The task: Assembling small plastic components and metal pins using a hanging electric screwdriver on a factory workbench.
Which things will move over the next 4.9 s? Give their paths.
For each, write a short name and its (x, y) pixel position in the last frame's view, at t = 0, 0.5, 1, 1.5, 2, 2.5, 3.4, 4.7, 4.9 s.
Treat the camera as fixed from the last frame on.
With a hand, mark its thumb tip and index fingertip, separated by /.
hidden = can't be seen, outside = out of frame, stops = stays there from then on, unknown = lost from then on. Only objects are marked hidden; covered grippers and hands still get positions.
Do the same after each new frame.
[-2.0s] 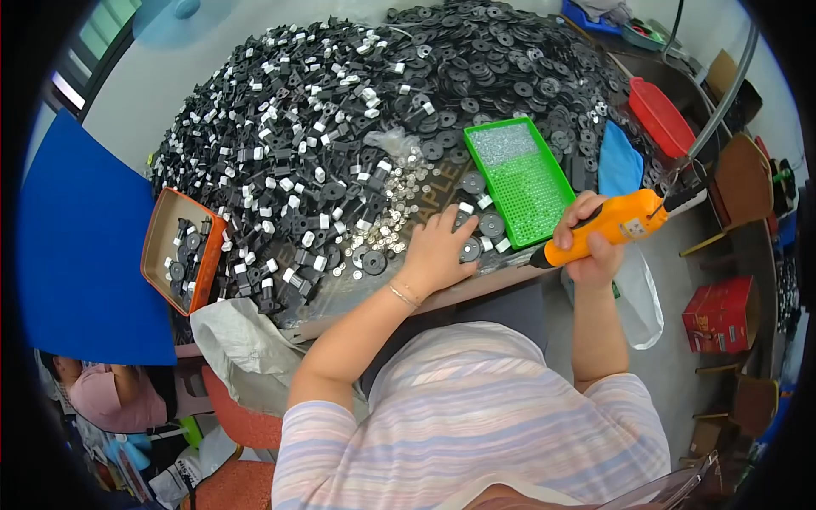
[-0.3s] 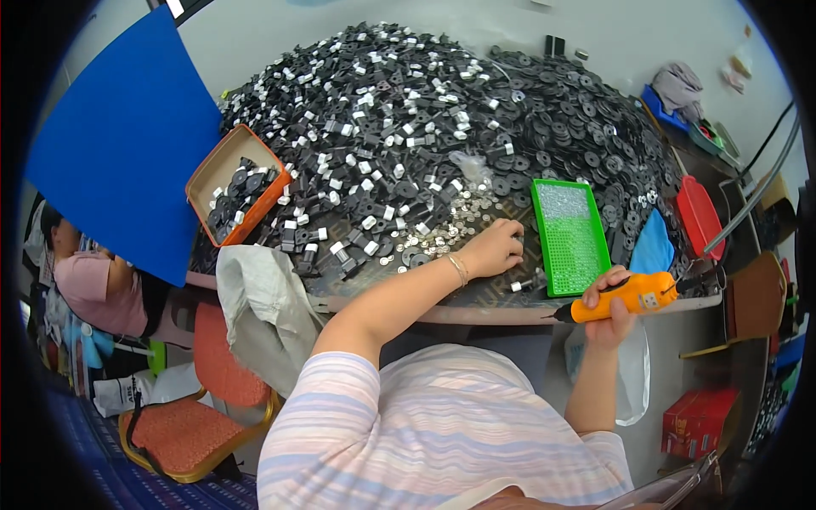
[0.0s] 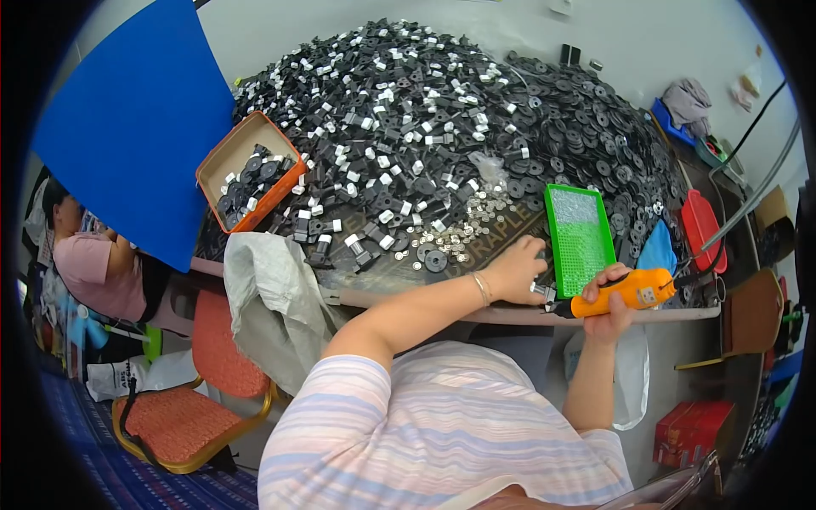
orange electric screwdriver: (622, 293) (619, 286) (606, 245) (611, 239) (598, 235) (608, 227) (621, 226) stops
bunch of assembled black disc parts: (541, 272) (515, 259) (239, 163) hidden hidden hidden hidden hidden hidden
handful of black and white brackets: hidden hidden hidden hidden (375, 146) (380, 142) (408, 165) (487, 268) hidden
left hand: (541, 298)/(540, 272) (511, 281)/(507, 261) (321, 152)/(302, 127) (388, 166)/(372, 131) (384, 163)/(368, 141) (385, 158)/(381, 132) (404, 177)/(411, 143) (470, 297)/(474, 276) (457, 305)/(466, 293)
right hand: (614, 294)/(612, 274) (612, 285)/(612, 266) (597, 244)/(598, 229) (597, 239)/(600, 225) (573, 234)/(583, 222) (588, 226)/(606, 207) (465, 259)/(480, 218) (502, 279)/(497, 257) (502, 280)/(501, 266)

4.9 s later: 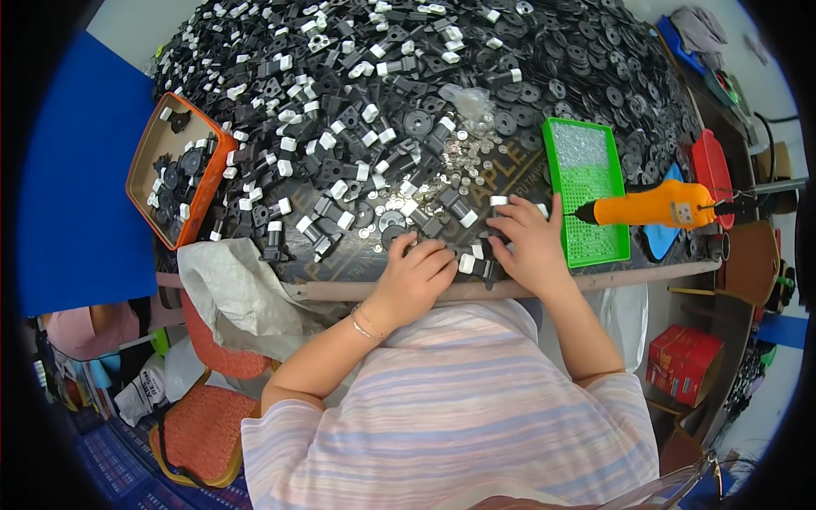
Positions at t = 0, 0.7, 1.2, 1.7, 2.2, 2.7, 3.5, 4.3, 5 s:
black bracket with white tip: (458, 209) (458, 209) (458, 209) (472, 230) (462, 231) (465, 220) stops
black bracket with white tip: (478, 266) (478, 266) (478, 266) (478, 266) (478, 266) (507, 264) (529, 250) (516, 263) (519, 264)
black bracket with white tip: (506, 204) (503, 187) hidden hidden hidden (539, 212) stops
left hand: (444, 277)/(453, 265) (404, 228)/(417, 204) (404, 269)/(402, 259) (407, 264)/(407, 254) (417, 279)/(414, 258) (445, 281)/(447, 260) (461, 252)/(470, 237) (479, 284)/(491, 272) (481, 275)/(460, 229)
right hand: (495, 242)/(494, 225) (514, 195)/(510, 184) (489, 213)/(479, 194) (489, 230)/(479, 212) (490, 243)/(489, 234) (498, 281)/(495, 252) (536, 265)/(533, 248) (532, 262)/(524, 246) (517, 233)/(506, 220)

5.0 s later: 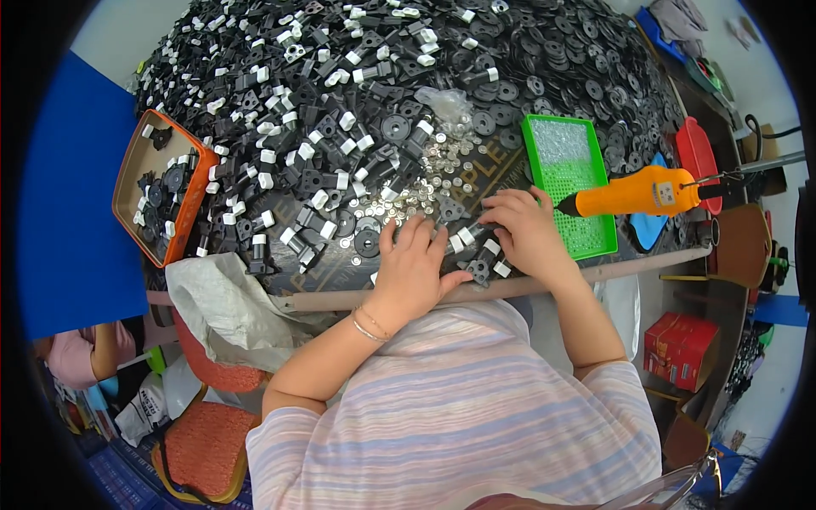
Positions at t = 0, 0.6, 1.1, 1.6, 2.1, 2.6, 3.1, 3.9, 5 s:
handful of small metal pins: hidden (441, 181) (417, 250) (417, 249) (417, 255) (400, 255) (410, 253) (385, 250) (391, 253)
left hand: (467, 277)/(443, 233) (427, 287)/(405, 252) (409, 252)/(411, 240) (405, 250)/(412, 241) (408, 254)/(413, 245) (393, 256)/(394, 248) (396, 254)/(401, 246) (379, 252)/(378, 243) (381, 256)/(385, 247)
right hand: (501, 233)/(489, 220) (446, 189)/(447, 179) (426, 260)/(421, 246) (426, 258)/(423, 247) (448, 208)/(453, 207) (453, 216)/(459, 205) (420, 266)/(413, 249) (442, 257)/(449, 249) (434, 252)/(436, 243)

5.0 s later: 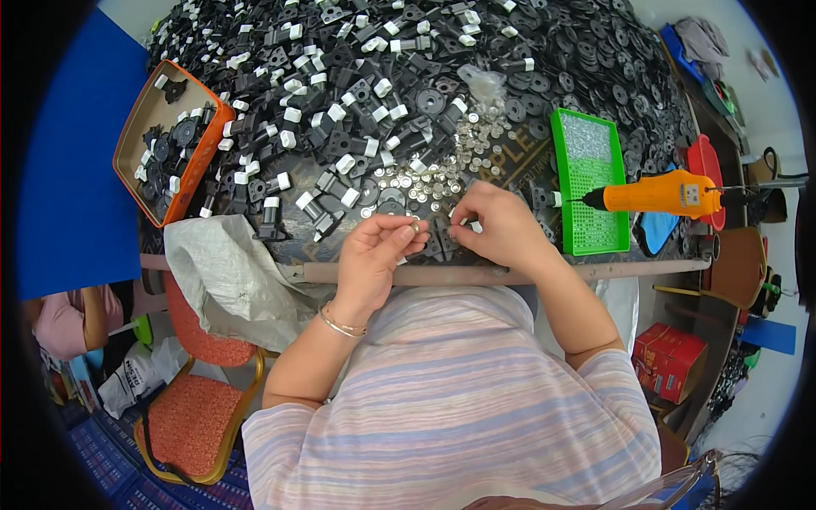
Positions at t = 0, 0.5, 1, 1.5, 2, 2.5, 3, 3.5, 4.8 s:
handful of small metal pins: (416, 227) (418, 230) (398, 228) (395, 225) (400, 220) (415, 232) (436, 228) (444, 229) (484, 240)
left hand: (405, 229)/(409, 220) (406, 232)/(412, 224) (388, 229)/(392, 220) (384, 227)/(386, 219) (387, 224)/(389, 215) (407, 232)/(409, 223) (425, 232)/(425, 221) (436, 230)/(437, 219) (473, 238)/(477, 227)
right hand: (458, 231)/(460, 222) (430, 239)/(426, 226) (444, 241)/(441, 238) (431, 241)/(434, 233) (427, 235)/(429, 225) (422, 243)/(413, 222) (448, 233)/(445, 218) (506, 255)/(506, 251) (498, 240)/(498, 230)

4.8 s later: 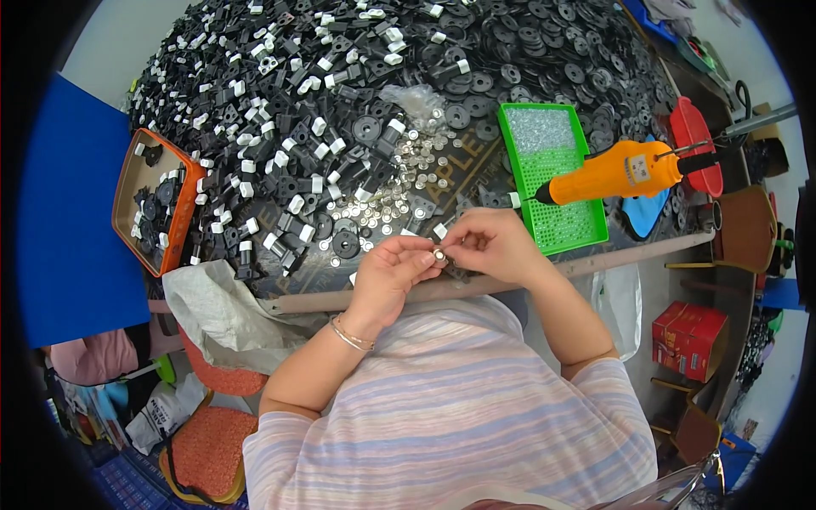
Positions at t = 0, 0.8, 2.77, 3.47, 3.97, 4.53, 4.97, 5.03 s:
handful of small metal pins: (437, 255) (388, 235) (361, 241) (363, 237) (365, 237) (403, 237) (422, 243) (422, 244)
left hand: (425, 255)/(429, 244) (381, 238)/(379, 226) (353, 244)/(352, 232) (355, 240)/(353, 228) (358, 240)/(357, 229) (393, 240)/(395, 225) (410, 240)/(416, 224) (410, 240)/(417, 225)
right hand: (450, 254)/(448, 244) (450, 251)/(447, 246) (483, 229)/(484, 228) (479, 226)/(489, 218) (459, 235)/(469, 222) (471, 221)/(481, 203) (426, 256)/(430, 237) (427, 256)/(434, 239)

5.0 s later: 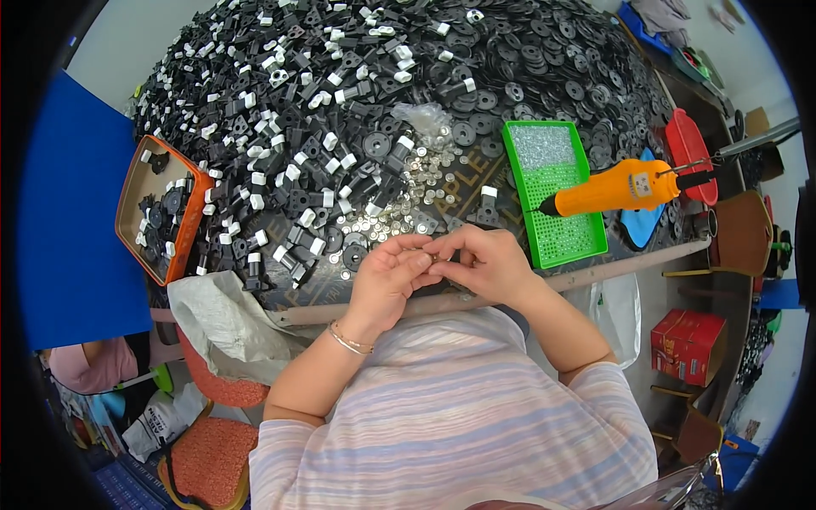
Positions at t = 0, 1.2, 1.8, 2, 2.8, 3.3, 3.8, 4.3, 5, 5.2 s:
handful of small metal pins: (431, 258) (441, 265) (445, 267) (449, 265) (428, 263) (450, 271) (436, 261) (366, 231) hidden hidden
left hand: (420, 254)/(426, 239) (432, 262)/(440, 246) (435, 266)/(438, 247) (435, 266)/(438, 247) (417, 264)/(419, 244) (440, 272)/(441, 251) (428, 263)/(428, 245) (358, 234)/(354, 216) (322, 192)/(318, 172) (357, 161)/(363, 149)
right hand: (437, 269)/(444, 252) (451, 278)/(471, 261) (454, 276)/(470, 263) (463, 276)/(483, 260) (505, 260)/(511, 256) (467, 288)/(489, 277) (492, 219)/(498, 212) (494, 217)/(495, 212) (474, 247)/(480, 243) (470, 256)/(474, 251)

